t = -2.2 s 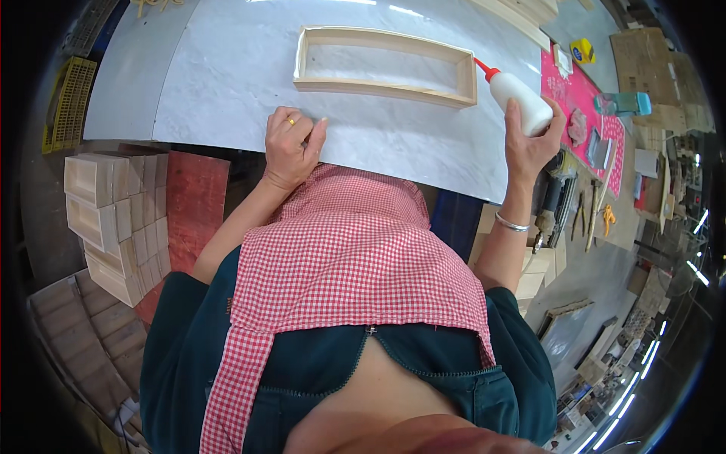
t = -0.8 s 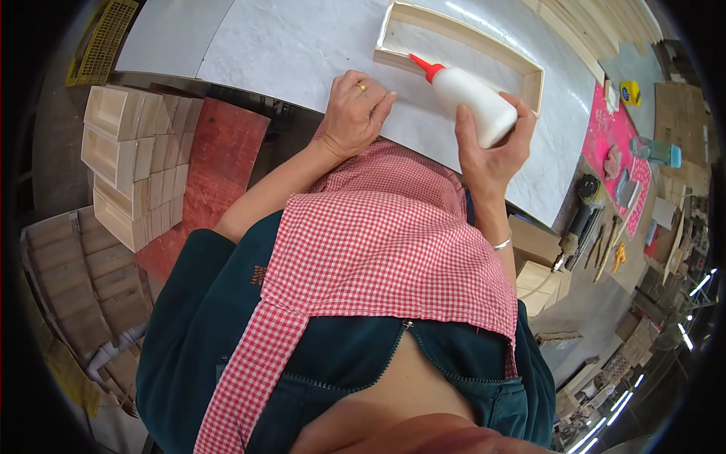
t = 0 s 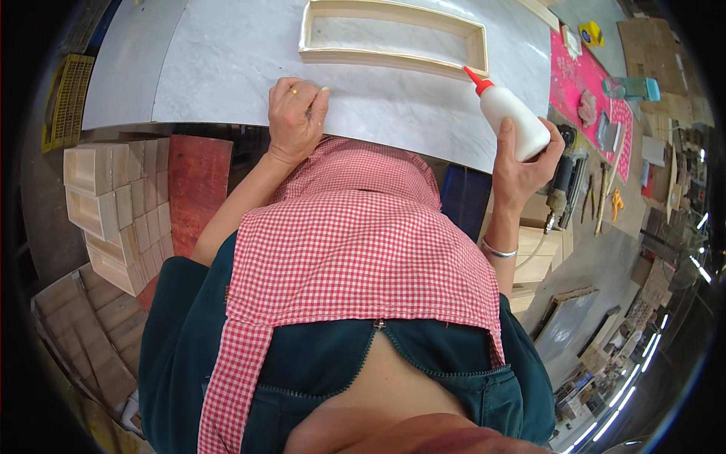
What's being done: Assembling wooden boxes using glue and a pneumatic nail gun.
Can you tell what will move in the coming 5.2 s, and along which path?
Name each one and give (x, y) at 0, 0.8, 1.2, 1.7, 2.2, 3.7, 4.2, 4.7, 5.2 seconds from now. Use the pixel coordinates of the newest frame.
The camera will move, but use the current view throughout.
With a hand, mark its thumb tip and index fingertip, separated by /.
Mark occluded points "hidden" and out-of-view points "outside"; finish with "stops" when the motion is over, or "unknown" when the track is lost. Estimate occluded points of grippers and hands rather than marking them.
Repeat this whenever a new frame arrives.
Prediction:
white glue bottle with red nozzle: (512, 119) (583, 82) stops
rectangular wooden box frame: (395, 36) (395, 36) (395, 36) (395, 36) (395, 36) (395, 36) (383, 54) (382, 59) (396, 62)
flat wooden panel: hidden hidden hidden hidden (527, 270) (402, 20) (386, 25) (391, 29) (402, 32)
left hand: (326, 95)/(322, 99) (316, 103)/(315, 107) (300, 95)/(299, 104) (291, 83)/(287, 94) (313, 88)/(309, 91) (304, 58)/(294, 38) (312, 50)/(302, 38) (307, 55)/(297, 42) (301, 52)/(293, 43)
right hand: (504, 123)/(539, 120) (575, 81)/(589, 95) (595, 120)/(598, 127) (529, 225)/(516, 244) (534, 250)/(529, 253) (473, 63)/(469, 13) (459, 56)/(449, 12) (450, 53)/(439, 17) (496, 82)/(498, 75)

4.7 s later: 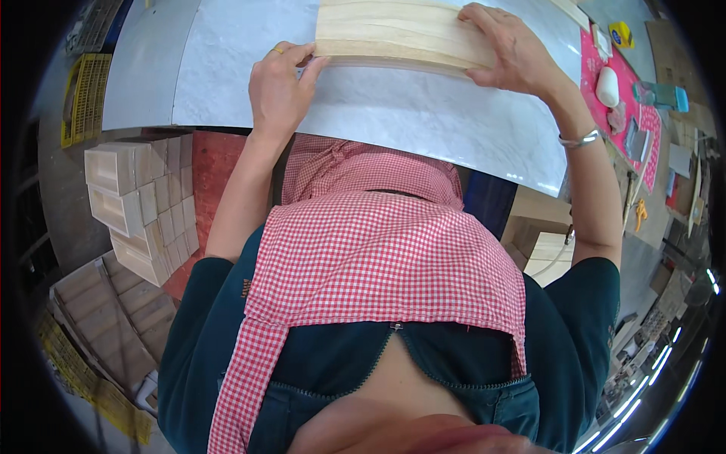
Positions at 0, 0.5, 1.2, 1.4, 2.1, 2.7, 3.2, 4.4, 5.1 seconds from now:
rectangular wooden box frame: (399, 64) (414, 67) (396, 80) (399, 79) hidden hidden hidden hidden hidden
flat wooden panel: (406, 32) (418, 36) (405, 48) (409, 50) (403, 48) (412, 51) (417, 53) (417, 50) (415, 46)
left hand: (320, 62)/(310, 49) (314, 60)/(305, 50) (291, 67)/(281, 60) (285, 79)/(263, 72) (443, 97)/(440, 68) (445, 100)/(439, 71) (454, 102)/(447, 69) (451, 96)/(444, 63) (450, 93)/(444, 64)
right hand: (470, 55)/(457, 17) (518, 86)/(521, 79) (493, 102)/(492, 98) (496, 103)/(496, 100) (485, 55)/(488, 52) (498, 69)/(500, 66) (489, 111)/(491, 111) (486, 105)/(489, 108) (491, 74)/(494, 63)

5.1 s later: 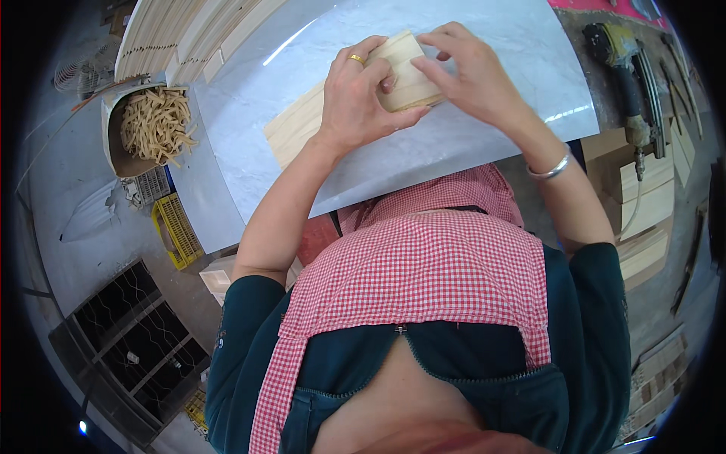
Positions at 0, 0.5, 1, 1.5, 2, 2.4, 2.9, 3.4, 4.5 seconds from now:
flat wooden panel: (347, 100) (346, 105) (349, 115) (358, 104) (361, 104) (357, 107) (358, 108) (356, 107) (388, 64)
pneumatic nail gun: (627, 82) (627, 82) (638, 62) (556, 117) (541, 118) (520, 84) (514, 68) (465, 15) (545, 86)
left hand: (415, 106)/(381, 93) (421, 106)/(395, 83) (437, 100)/(403, 85) (460, 102)/(432, 80) (457, 97)/(429, 74) (451, 98)/(426, 73) (453, 92)/(430, 67) (450, 86)/(421, 60) (384, 109)/(358, 87)
right hand: (430, 62)/(426, 48) (527, 50)/(542, 22) (634, 75)/(646, 72) (554, 140)/(569, 134) (535, 137)/(551, 138) (521, 106)/(544, 124) (522, 91)/(547, 109) (481, 35)/(517, 52) (548, 108)/(568, 128)

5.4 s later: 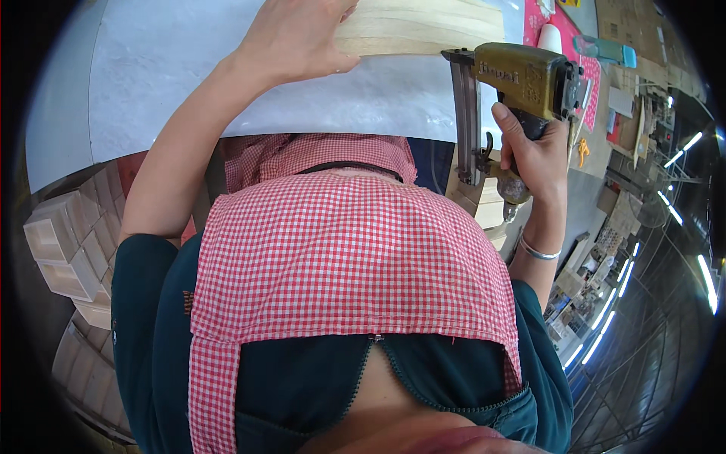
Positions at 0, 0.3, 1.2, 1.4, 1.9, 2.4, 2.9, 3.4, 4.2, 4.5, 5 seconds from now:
rectangular wooden box frame: hidden (410, 34) (382, 37) (391, 56) (395, 66) (383, 83) (385, 105) (375, 115) (403, 92) (395, 96) (402, 92)
flat wooden panel: (417, 27) (425, 23) (451, 16) (443, 27) (433, 39) (419, 86) (424, 109) (409, 116) (413, 94) (401, 97) (402, 112)
pneumatic nail gun: (516, 98) (508, 98) (500, 91) (498, 91) (495, 95) (485, 85) (485, 93) (500, 90) (509, 85) (502, 76) (537, 119)
left hand: (348, 56)/(339, 24) (348, 65)/(346, 25) (389, 74)/(395, 19) (404, 90)/(404, 18) (412, 104)/(406, 23) (395, 94)/(346, 32) (394, 107)/(352, 56) (389, 122)/(363, 85) (400, 105)/(406, 82) (386, 101)/(392, 78) (383, 116)/(386, 101)
right hand: (496, 110)/(502, 124) (482, 119)/(492, 115) (476, 120)/(485, 106) (475, 122)/(484, 112) (469, 124)/(481, 111) (465, 121)/(479, 109) (465, 116)/(482, 113) (482, 105)/(497, 116) (490, 98)/(502, 110) (484, 93)/(502, 106) (523, 134)/(531, 130)

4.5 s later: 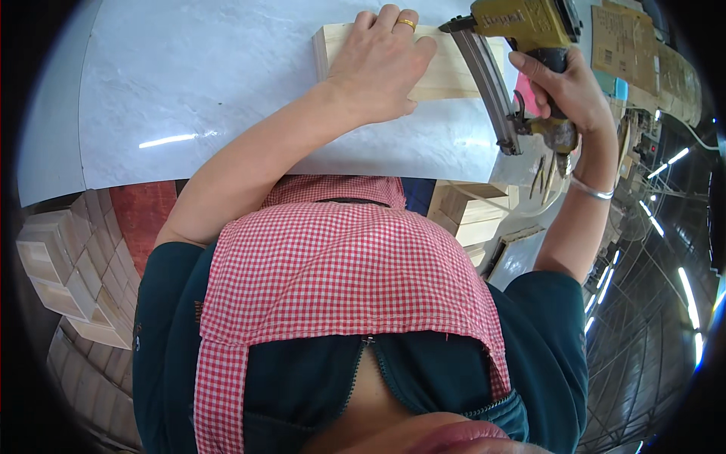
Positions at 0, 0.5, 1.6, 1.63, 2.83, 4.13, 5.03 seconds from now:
rectangular wooden box frame: (406, 66) (418, 56) (343, 35) (351, 36) (385, 78) (357, 49) (353, 65)
flat wooden panel: (417, 61) (422, 71) (354, 79) (363, 78) (395, 75) (365, 79) (380, 97)
pneumatic nail gun: (528, 45) (555, 109) (522, 135) (523, 137) (521, 101) (553, 128) (490, 207)
left hand: (396, 71)/(406, 44) (393, 83)/(402, 61) (293, 70)/(315, 64) (298, 71)/(322, 64) (383, 99)/(382, 44) (331, 90)/(371, 61) (314, 90)/(325, 24)
right hand: (510, 59)/(525, 78) (536, 119)/(541, 117) (504, 140)/(523, 135) (504, 141)/(522, 136) (493, 90)/(503, 94) (531, 128)/(540, 124) (528, 159)/(539, 165)

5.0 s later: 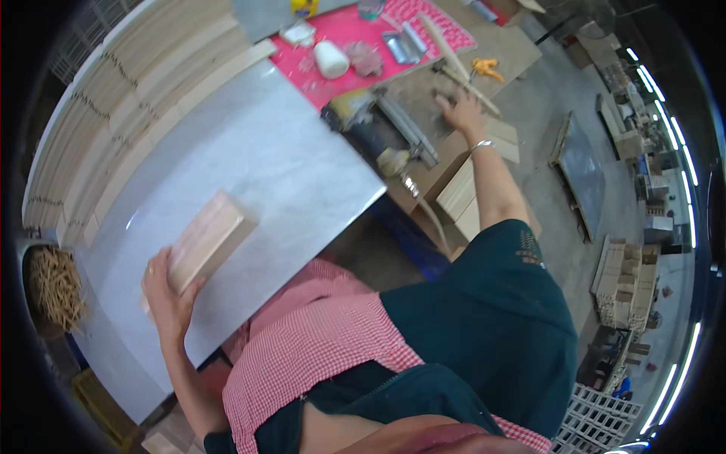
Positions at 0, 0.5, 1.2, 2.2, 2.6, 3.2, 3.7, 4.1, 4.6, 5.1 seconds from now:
rectangular wooden box frame: (202, 250) (200, 253) (196, 255) (193, 266) (195, 266) (194, 265) (194, 263) (188, 263) (193, 263) (193, 272)
flat wooden panel: (213, 261) (212, 262) (208, 265) (205, 274) (206, 273) (207, 272) (207, 271) (201, 268) (206, 268) (205, 279)
pliers with yellowish handles: (445, 104) (463, 111) (265, 328) (176, 331) (175, 330) (166, 345) (175, 324) (167, 327) (165, 338) (167, 344)
left hand: (200, 282)/(170, 251) (201, 281)/(169, 250) (198, 268)/(174, 245) (208, 263)/(183, 245) (210, 263)/(188, 247) (210, 259)/(185, 246) (215, 261)/(193, 250) (202, 248)/(179, 246) (211, 256)/(193, 252) (197, 254)/(176, 255)
right hand: (444, 98)/(459, 89) (452, 113)/(462, 119) (313, 314)/(303, 306) (240, 253)/(231, 240) (243, 255)/(236, 242) (231, 260)/(221, 250) (245, 244)/(240, 232) (233, 243)/(220, 230) (222, 256)/(219, 242) (228, 260)/(230, 250)

